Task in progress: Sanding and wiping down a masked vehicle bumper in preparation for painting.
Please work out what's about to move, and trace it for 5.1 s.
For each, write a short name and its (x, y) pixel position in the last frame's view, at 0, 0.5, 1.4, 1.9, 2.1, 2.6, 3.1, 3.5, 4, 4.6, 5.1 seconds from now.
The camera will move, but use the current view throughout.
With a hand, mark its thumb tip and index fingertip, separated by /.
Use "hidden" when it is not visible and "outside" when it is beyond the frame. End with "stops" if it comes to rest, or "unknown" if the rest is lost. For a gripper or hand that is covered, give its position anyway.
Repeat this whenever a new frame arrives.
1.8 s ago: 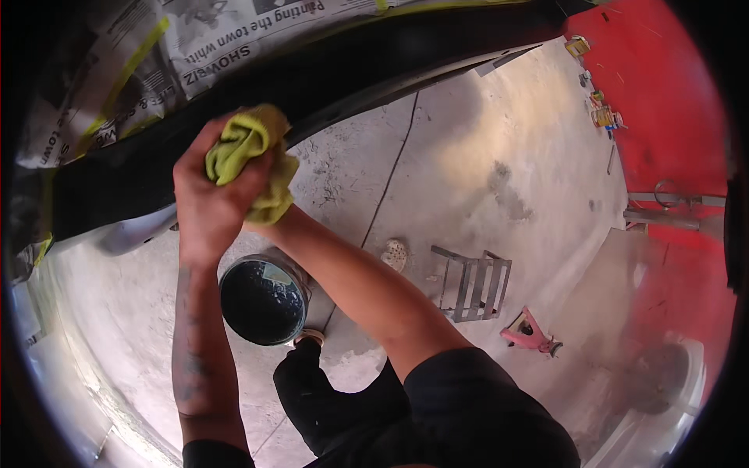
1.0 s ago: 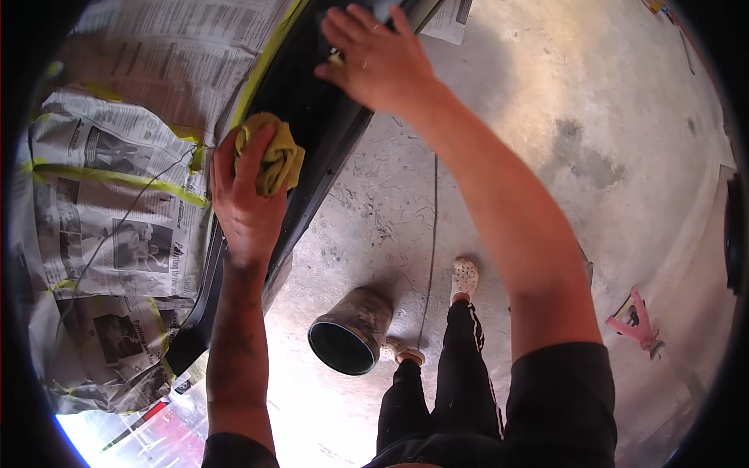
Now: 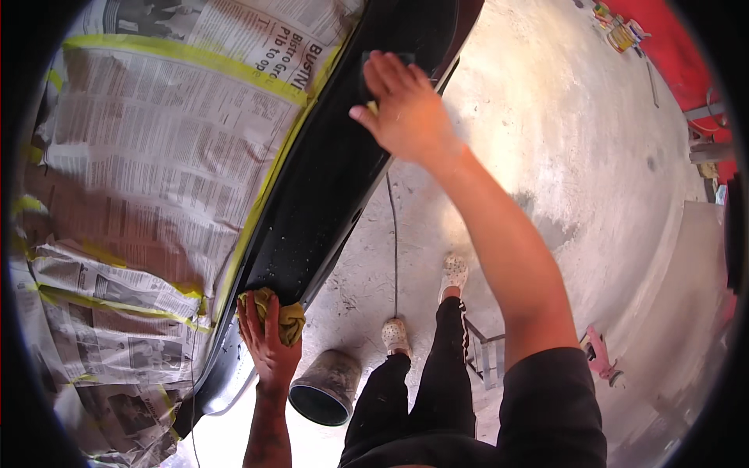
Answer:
yellow-green cloth: (274, 316) (298, 283) (298, 279) (349, 184) (346, 181) (372, 149) (402, 127) (403, 106) (403, 105) (413, 79) (418, 76)
dark gray sanding pad: (386, 77) outside (444, 14) (460, 8) (421, 53) outside (452, 3) (449, 12) (449, 14) (450, 39) (447, 23)
left hand: (294, 322)/(274, 294) (318, 292)/(291, 255) (319, 286)/(296, 250) (364, 205)/(364, 154) (360, 203)/(361, 150) (380, 177)/(386, 112) (409, 139)/(394, 79) (407, 132)/(397, 68) (408, 132)/(398, 67) (420, 107)/(402, 43) (421, 103)/(399, 33)
right hand: (353, 110)/(368, 63) (399, 19)/outside (409, 53)/(421, 15) (420, 25)/(450, 4) (394, 62)/(421, 30) outside outside (423, 6)/outside (421, 9)/outside (442, 18)/(450, 34) (448, 3)/(441, 19)

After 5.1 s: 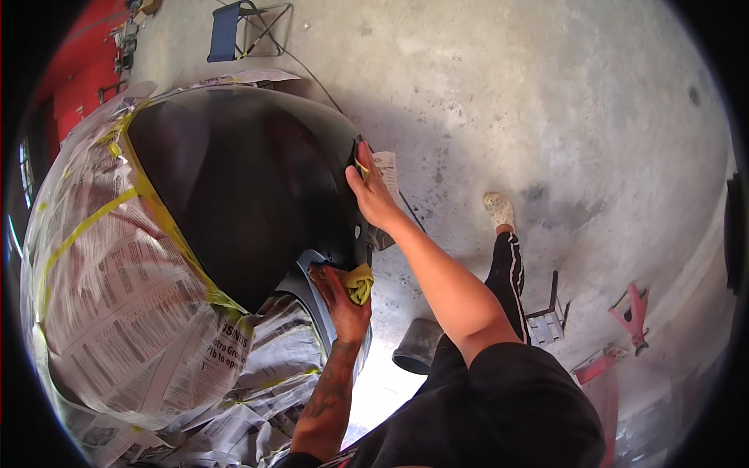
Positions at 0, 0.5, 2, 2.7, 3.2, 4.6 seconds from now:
yellow-green cloth: (355, 283) (352, 285) (322, 316) (325, 349) (384, 372) (360, 302)
dark gray sanding pad: (359, 159) (357, 179) hidden (349, 283) (357, 213) hidden
left hand: (369, 285)/(323, 262) (367, 284)/(324, 264) (323, 320)/(304, 307) (326, 350)/(304, 338) (389, 372)/(377, 358) (375, 311)/(346, 283)
right hand: (342, 150)/(357, 129) (349, 175)/(362, 149) (340, 318)/(364, 299) (332, 286)/(362, 262) (336, 221)/(366, 181) (217, 250)/(212, 180)

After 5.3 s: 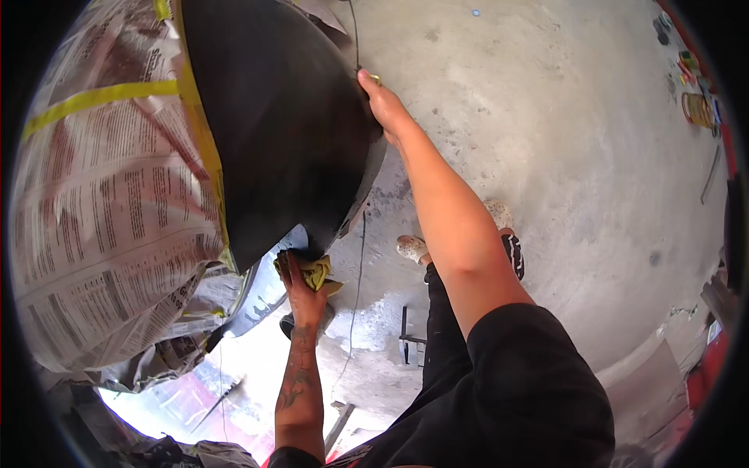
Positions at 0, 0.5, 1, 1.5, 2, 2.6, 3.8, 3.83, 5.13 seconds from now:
yellow-green cloth: (310, 271) (305, 246) (283, 287) (329, 342) (374, 369) (378, 371) (400, 377) (404, 378) (443, 379)
dark gray sanding pad: (371, 81) (380, 179) (315, 233) (255, 292) (266, 295) (244, 314) (241, 323) (244, 322) (256, 317)
left hand: (315, 285)/(284, 252) (319, 257)/(279, 242) (296, 290)/(268, 283) (334, 343)/(318, 344) (374, 371)/(363, 371) (381, 377)/(371, 375) (398, 386)/(407, 381) (402, 387)/(412, 381) (445, 390)/(448, 384)
right hand: (356, 73)/(349, 80) (359, 197)/(364, 154) (335, 247)/(298, 253) (274, 302)/(254, 300) (266, 291)/(243, 294) (265, 315)/(243, 314) (254, 318)/(249, 322) (258, 315)/(252, 319) (250, 322)/(246, 318)

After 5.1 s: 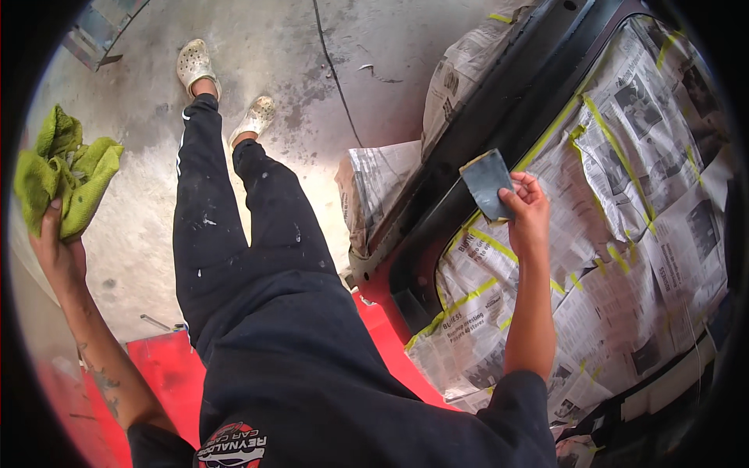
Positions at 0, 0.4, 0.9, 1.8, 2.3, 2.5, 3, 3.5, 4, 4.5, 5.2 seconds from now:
yellow-green cloth: (64, 172) (70, 228) (117, 245) (97, 238) (67, 198) (62, 161) hidden hidden hidden hidden hidden
dark gray sanding pad: (488, 185) (481, 180) (409, 209) (468, 140) (534, 72) (589, 5) outside hidden hidden hidden hidden
left hand: (51, 200)/(48, 176) (65, 246)/(59, 230) (113, 254)/(104, 241) (92, 252)/(81, 236) (56, 217)/(51, 205) (47, 181)/(45, 173) unknown
right hand: (502, 185)/(511, 172) (496, 185)/(506, 173) (396, 231)/(394, 206) (443, 170)/(447, 135) (503, 91)/(511, 59) (565, 7)/outside unknown

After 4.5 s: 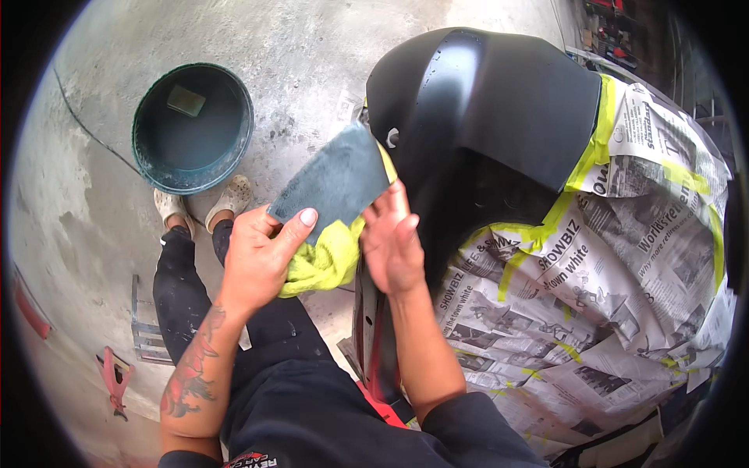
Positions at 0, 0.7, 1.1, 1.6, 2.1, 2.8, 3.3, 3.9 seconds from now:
yellow-green cloth: (324, 259) (430, 100) (421, 236) (423, 216) (417, 147) (447, 213) (436, 208) (411, 242)
dark gray sanding pad: (334, 185) (330, 5) (432, 154) (412, 149) (389, 85) (396, 86) (464, 88) (510, 64)
left hand: (321, 217)/(325, 223) (339, 18)/outside (442, 199)/(449, 146) (421, 185)/(433, 139) (400, 106)/(393, 75) (415, 104)/(399, 77) (473, 140)/(481, 98) (535, 96)/(526, 54)
right hand: (409, 215)/(374, 165) (412, 122)/(409, 89) (396, 239)/(427, 220) (394, 220)/(426, 200) (409, 153)/(402, 130) (421, 218)/(446, 195) (409, 207)/(438, 189) (389, 254)/(415, 225)

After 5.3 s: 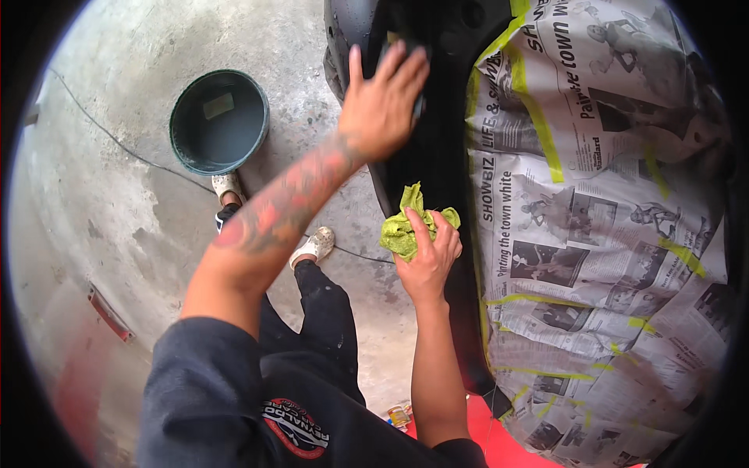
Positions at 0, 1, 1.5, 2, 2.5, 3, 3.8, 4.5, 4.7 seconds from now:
yellow-green cloth: (414, 227) (412, 226) (421, 228) (420, 218) (414, 119) (421, 125) (413, 117) (419, 163) (415, 183)
dark gray sanding pad: (405, 76) (374, 91) (382, 128) (378, 81) (361, 108) (342, 30) outside (371, 171) (340, 220)
left hand: (421, 100)/(426, 61) (391, 121)/(396, 78) (398, 149)/(391, 102) (395, 115)/(390, 64) (384, 135)/(358, 96) (357, 31)/(344, 26) (378, 22)/outside (364, 200)/(394, 174) (337, 211)/(352, 199)
right hand: (399, 244)/(409, 209) (394, 235)/(405, 210) (405, 236)/(415, 212) (407, 230)/(418, 205) (402, 145)/(415, 106) (417, 152)/(431, 110) (397, 138)/(420, 108) (404, 191)/(441, 159) (389, 226)/(451, 197)

